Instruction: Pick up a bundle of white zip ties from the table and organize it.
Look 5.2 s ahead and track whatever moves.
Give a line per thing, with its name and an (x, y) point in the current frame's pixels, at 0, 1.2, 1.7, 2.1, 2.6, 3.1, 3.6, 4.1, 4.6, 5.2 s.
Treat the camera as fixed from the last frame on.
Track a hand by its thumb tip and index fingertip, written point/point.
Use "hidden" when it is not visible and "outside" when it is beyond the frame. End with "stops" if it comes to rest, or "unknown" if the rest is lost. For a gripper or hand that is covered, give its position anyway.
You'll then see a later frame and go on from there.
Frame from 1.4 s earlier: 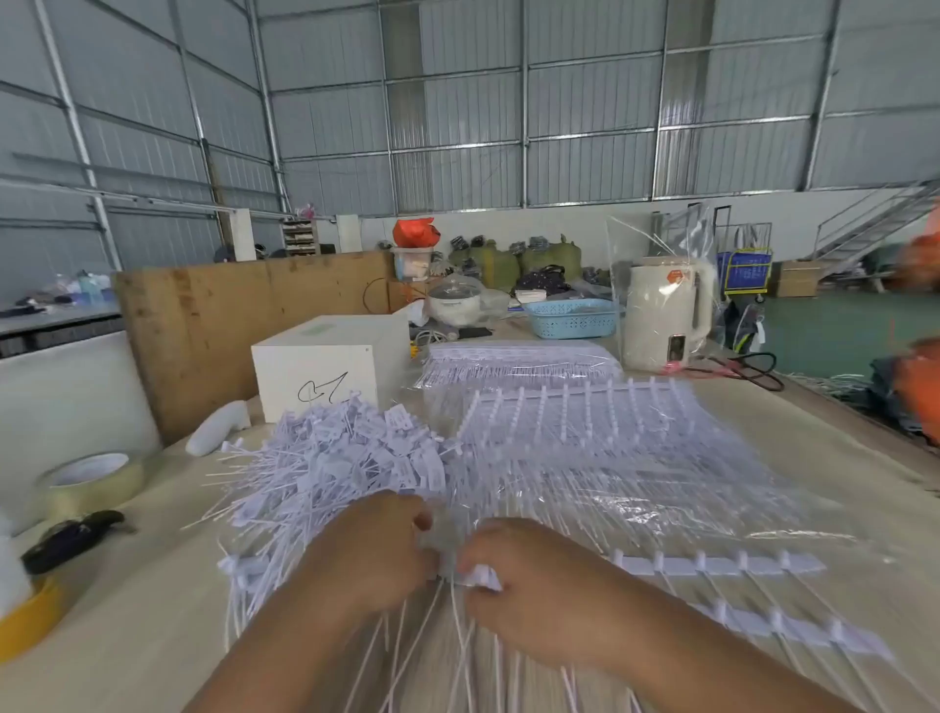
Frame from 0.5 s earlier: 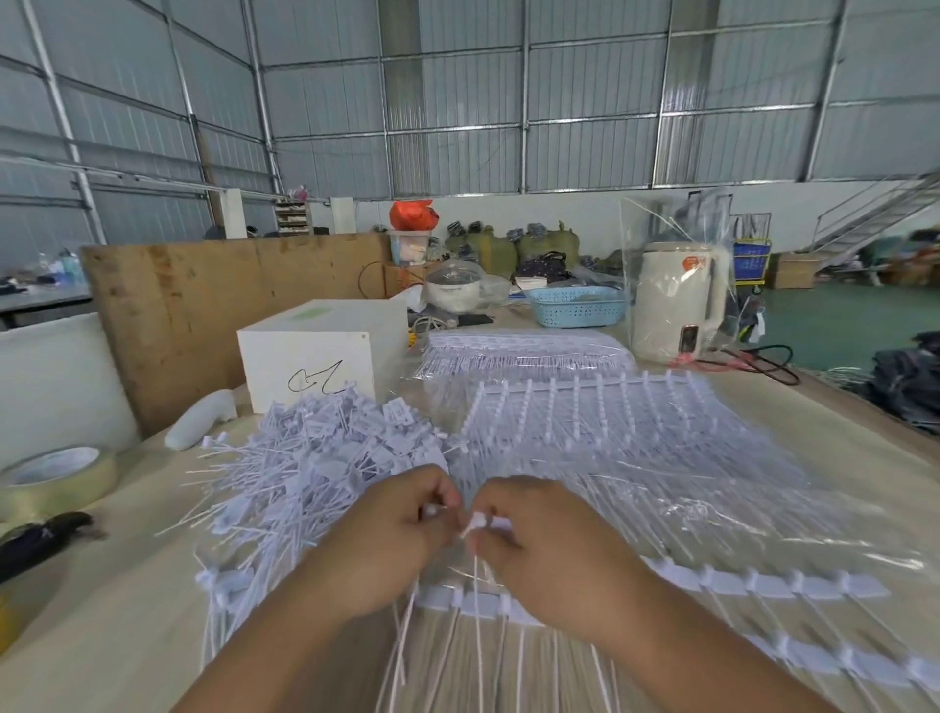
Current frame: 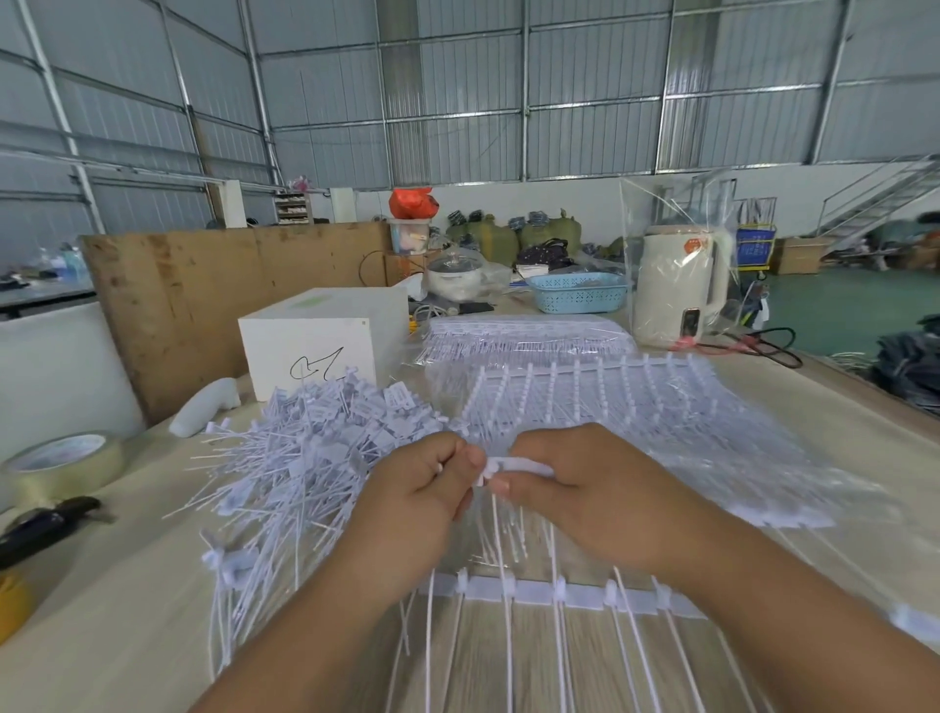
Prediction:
white zip tie set: (514, 473) (565, 455) (559, 475) (549, 491) (559, 496) (557, 487) (554, 457) (549, 491) (554, 491) (559, 459)
left hand: (478, 443)/(466, 496) (437, 410)/(454, 414) (545, 489)/(565, 488) (568, 482)/(597, 487) (574, 491)/(573, 507) (555, 465)/(565, 476) (494, 429)/(506, 429) (542, 495)/(583, 482) (575, 498)/(598, 498) (540, 443)/(563, 454)
right hand: (489, 472)/(535, 499) (558, 448)/(591, 484) (543, 479)/(573, 484) (551, 489)/(540, 422) (559, 503)/(613, 524) (555, 485)/(573, 515) (554, 431)/(573, 478) (551, 497)/(538, 417) (556, 494)/(558, 496) (563, 448)/(586, 481)

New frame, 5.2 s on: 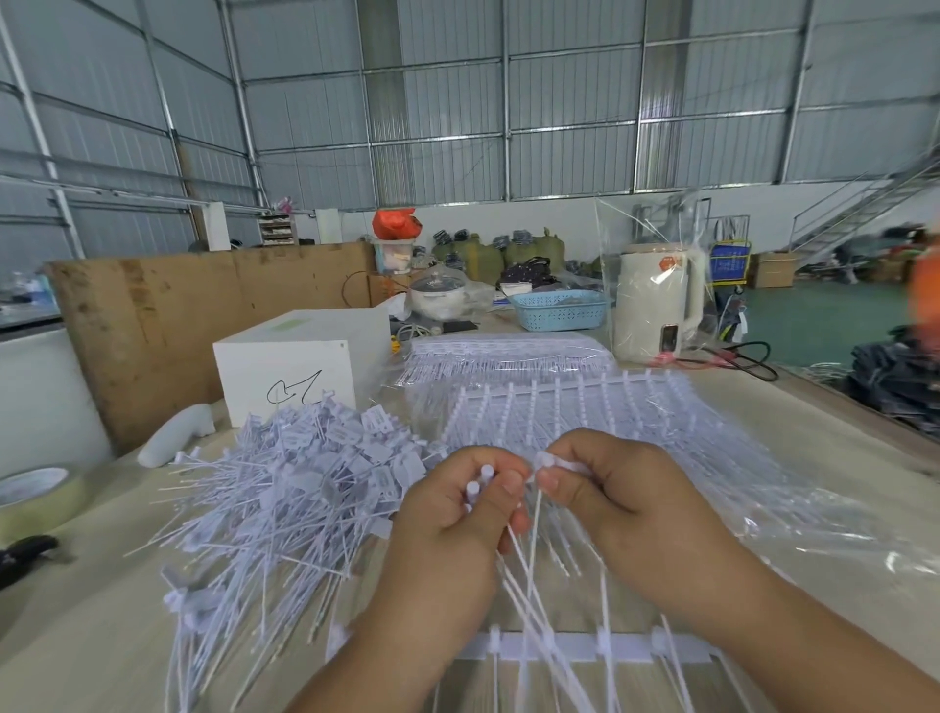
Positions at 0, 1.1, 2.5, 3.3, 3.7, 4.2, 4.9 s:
white zip tie set: (532, 485) (509, 524) (523, 534) (510, 530) (513, 514) (476, 501) (516, 510)
left hand: (513, 468)/(535, 480) (513, 543)/(548, 534) (527, 573)/(570, 539) (534, 562)/(565, 535) (519, 512)/(534, 512) (465, 453)/(477, 441) (510, 527)/(546, 496)
right hand: (536, 473)/(559, 507) (527, 522)/(527, 531) (512, 577)/(502, 433) (513, 536)/(555, 551) (535, 515)/(563, 534) (606, 397)/(640, 450) (516, 543)/(519, 419)

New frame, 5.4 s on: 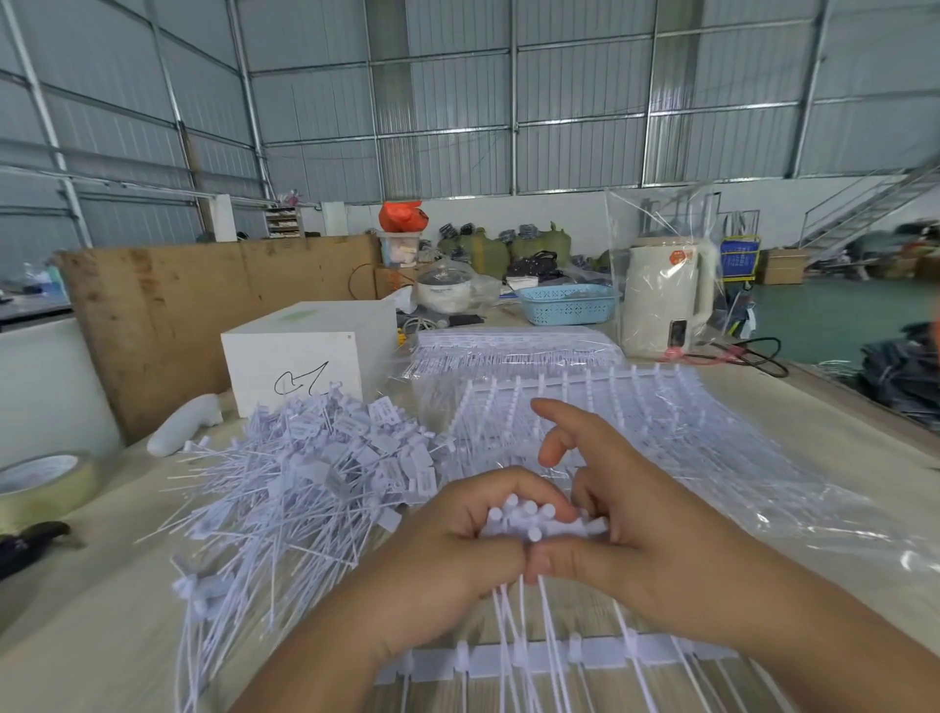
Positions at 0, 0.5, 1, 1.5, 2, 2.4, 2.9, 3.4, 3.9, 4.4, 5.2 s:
white zip tie set: (529, 529) (517, 528) (505, 510) (500, 498) (466, 493) (515, 502) (496, 549) (508, 509) (492, 504) stops
left hand: (545, 561)/(577, 528) (543, 556)/(559, 537) (524, 539)/(525, 522) (539, 523)/(527, 501) (489, 445)/(479, 440) (537, 500)/(552, 491) (513, 586)/(549, 567) (532, 527)/(548, 509) (509, 530)/(511, 507) (541, 503)/(520, 497) (539, 511)/(537, 503)
right hand: (532, 574)/(525, 405) (525, 539)/(510, 439) (535, 505)/(596, 534) (518, 512)/(567, 530) (577, 407)/(615, 460) (530, 523)/(526, 406) (494, 610)/(482, 435) (520, 513)/(532, 451) (523, 538)/(530, 513) (529, 504)/(546, 538) (535, 507)/(528, 406)

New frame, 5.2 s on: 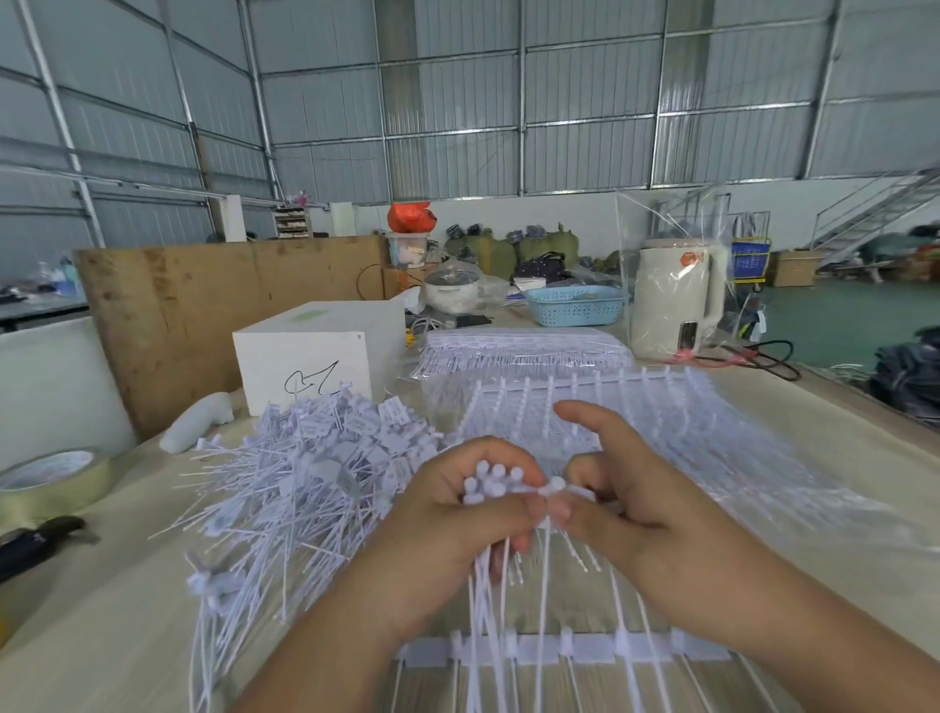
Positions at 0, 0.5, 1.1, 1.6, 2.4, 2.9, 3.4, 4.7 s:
white zip tie set: (507, 500) (516, 517) (506, 495) (509, 507) (511, 510) (501, 496) (513, 508) (477, 487)
left hand: (554, 513)/(552, 505) (584, 547)/(575, 525) (534, 475)/(531, 468) (541, 503)/(552, 492) (548, 509)/(551, 496) (534, 467)/(518, 456) (573, 510)/(554, 493) (491, 443)/(454, 384)
right hand: (550, 509)/(542, 408) (545, 542)/(531, 408) (522, 491)/(562, 520) (551, 496)/(546, 407) (565, 532)/(610, 548) (523, 479)/(560, 522) (554, 502)/(585, 508) (461, 564)/(462, 584)

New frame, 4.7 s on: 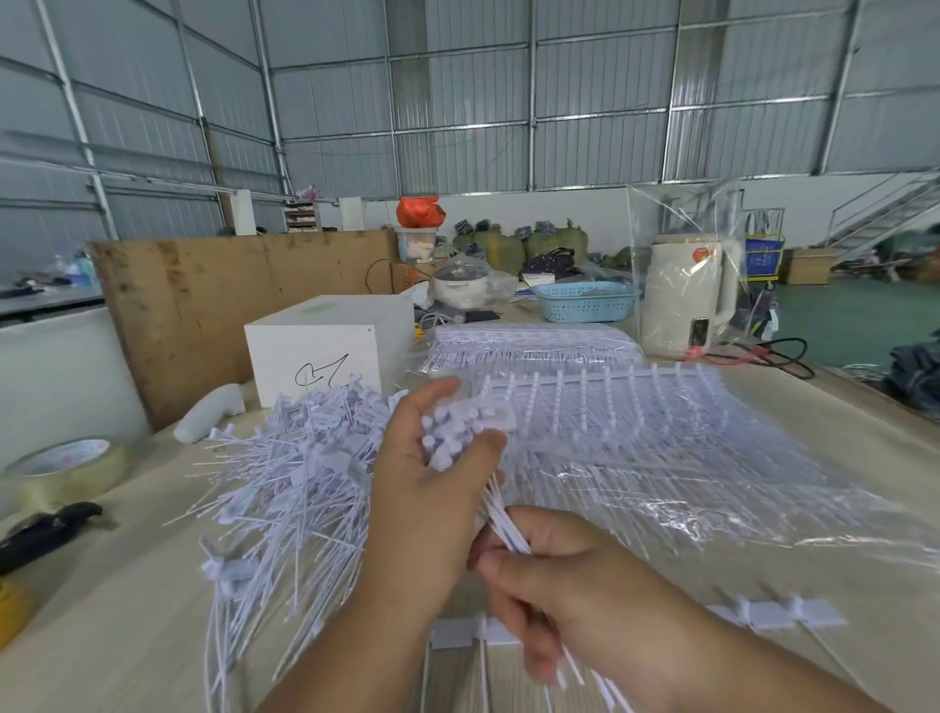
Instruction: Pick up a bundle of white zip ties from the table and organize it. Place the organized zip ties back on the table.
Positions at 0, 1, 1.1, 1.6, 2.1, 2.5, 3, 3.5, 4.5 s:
white zip tie set: (488, 478) (362, 435) stops
white zip tie strip: (587, 625) (587, 625) (580, 622) (597, 524) (615, 471) (643, 486) (671, 487) (673, 495) (633, 507)
left hand: (502, 435)/(466, 376) (362, 472)/(352, 420) (365, 476)/(355, 413) (397, 420)/(391, 426) (455, 463)/(466, 472) (471, 441)/(478, 449) (524, 468)/(522, 468) (530, 454)/(524, 507) (550, 496)/(553, 498)
right hand: (472, 554)/(473, 573) (508, 606)/(502, 585) (504, 605)/(500, 587) (563, 521)/(569, 522) (602, 469)/(589, 474) (605, 482)/(608, 502) (559, 472)/(563, 471) (545, 477)/(579, 498) (551, 493)/(568, 511)

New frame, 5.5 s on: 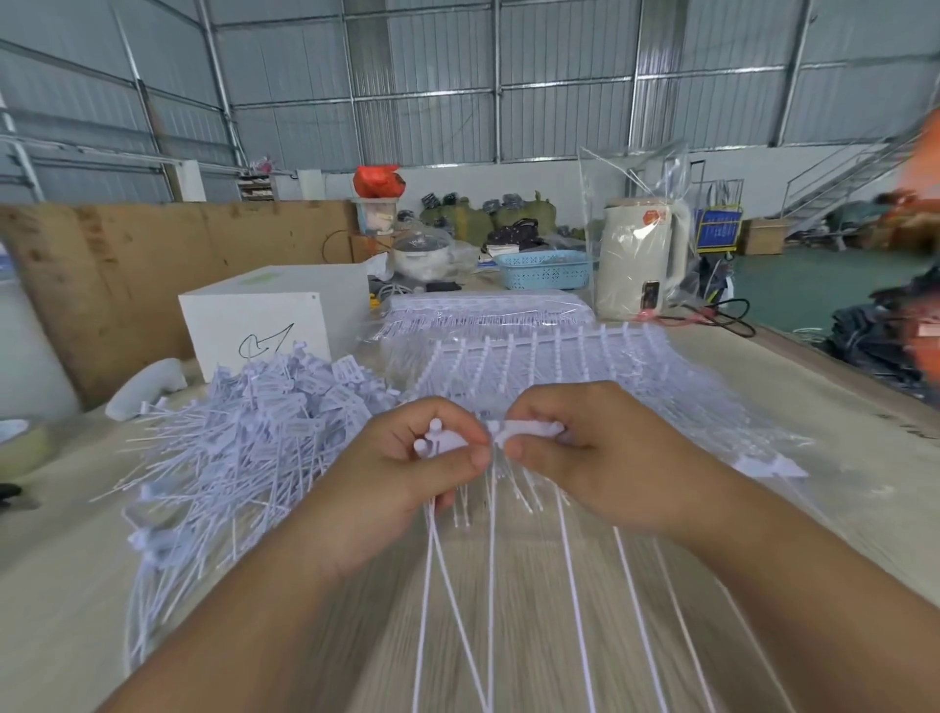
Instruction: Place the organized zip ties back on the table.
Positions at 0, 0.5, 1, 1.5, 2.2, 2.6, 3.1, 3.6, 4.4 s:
white zip tie strip: (546, 437) (541, 443) (526, 431) (511, 417) (510, 405) (510, 441) (515, 447) (519, 473) (559, 387)
left hand: (494, 465)/(493, 456) (500, 474)/(490, 469) (499, 446)/(441, 472) (461, 391)/(459, 462) (461, 386)/(439, 448) (497, 428)/(500, 445) (492, 426)/(501, 459) (507, 477)/(518, 492) (450, 402)/(460, 412)
right hand: (502, 438)/(514, 456) (508, 458)/(518, 471) (486, 441)/(500, 456) (481, 416)/(514, 452) (489, 401)/(523, 447) (462, 439)/(490, 483) (513, 478)/(460, 373) (478, 496)/(440, 377) (526, 353)/(570, 406)

